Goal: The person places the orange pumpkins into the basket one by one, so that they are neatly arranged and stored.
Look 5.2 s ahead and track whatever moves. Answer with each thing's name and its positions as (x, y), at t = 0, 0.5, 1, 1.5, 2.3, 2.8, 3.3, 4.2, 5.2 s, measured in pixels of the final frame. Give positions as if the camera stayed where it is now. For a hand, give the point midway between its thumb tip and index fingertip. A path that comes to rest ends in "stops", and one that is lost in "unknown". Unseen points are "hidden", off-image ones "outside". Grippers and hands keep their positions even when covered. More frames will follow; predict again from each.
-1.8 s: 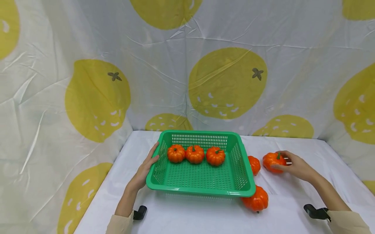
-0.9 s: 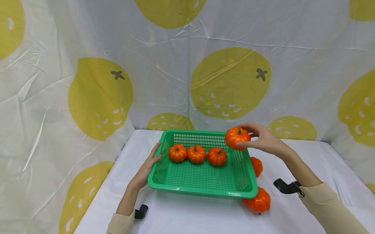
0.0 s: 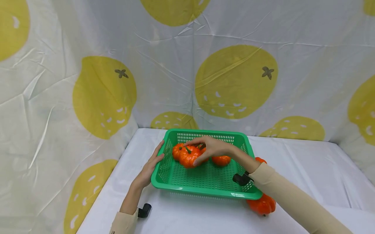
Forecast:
small orange pumpkin: (190, 157) (184, 172) (185, 173) (183, 173) (178, 174) stops
small orange pumpkin: (260, 162) (260, 162) (260, 162) (260, 162) (260, 162) (260, 162) (260, 162) (264, 169) (272, 166)
right hand: (192, 156) (185, 171) (187, 171) (187, 171) (184, 170) (224, 145) (270, 159) (271, 168) (276, 165)

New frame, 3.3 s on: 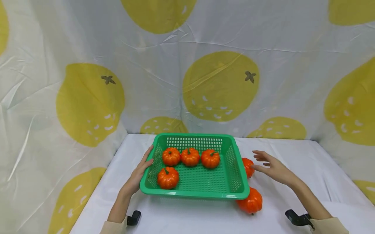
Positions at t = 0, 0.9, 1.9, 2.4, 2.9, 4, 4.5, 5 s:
small orange pumpkin: (247, 168) (249, 168) (256, 165) (266, 168) (263, 168) (266, 173) (268, 174) (267, 163)
right hand: (256, 159) (257, 167) (262, 164) (271, 168) (269, 169) (272, 172) (276, 174) (277, 162)

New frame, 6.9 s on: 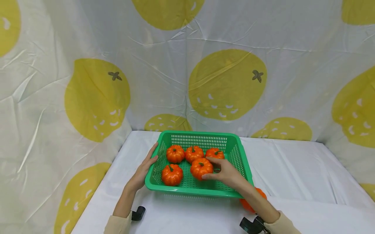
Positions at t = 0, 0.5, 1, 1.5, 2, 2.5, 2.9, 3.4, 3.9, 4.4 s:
small orange pumpkin: (202, 169) (198, 174) (196, 174) stops
small orange pumpkin: (252, 202) (252, 202) (252, 202) (252, 202) (252, 202) (252, 202) (252, 202) (254, 201) (260, 201) (267, 200)
right hand: (207, 167) (203, 173) (203, 175) (202, 174) (210, 165) (263, 167) (268, 196) (264, 199) (271, 201) (277, 200)

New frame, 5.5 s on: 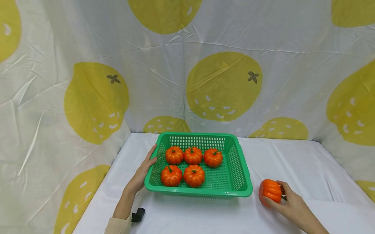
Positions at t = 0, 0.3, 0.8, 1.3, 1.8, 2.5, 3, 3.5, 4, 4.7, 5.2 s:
small orange pumpkin: (270, 193) (279, 196) (271, 195) (278, 198) (275, 184) (244, 163) (224, 164) (217, 171) (216, 175) stops
right hand: (275, 191) (280, 194) (273, 195) (281, 197) (278, 183) (248, 161) (228, 162) (220, 169) (218, 175) stops

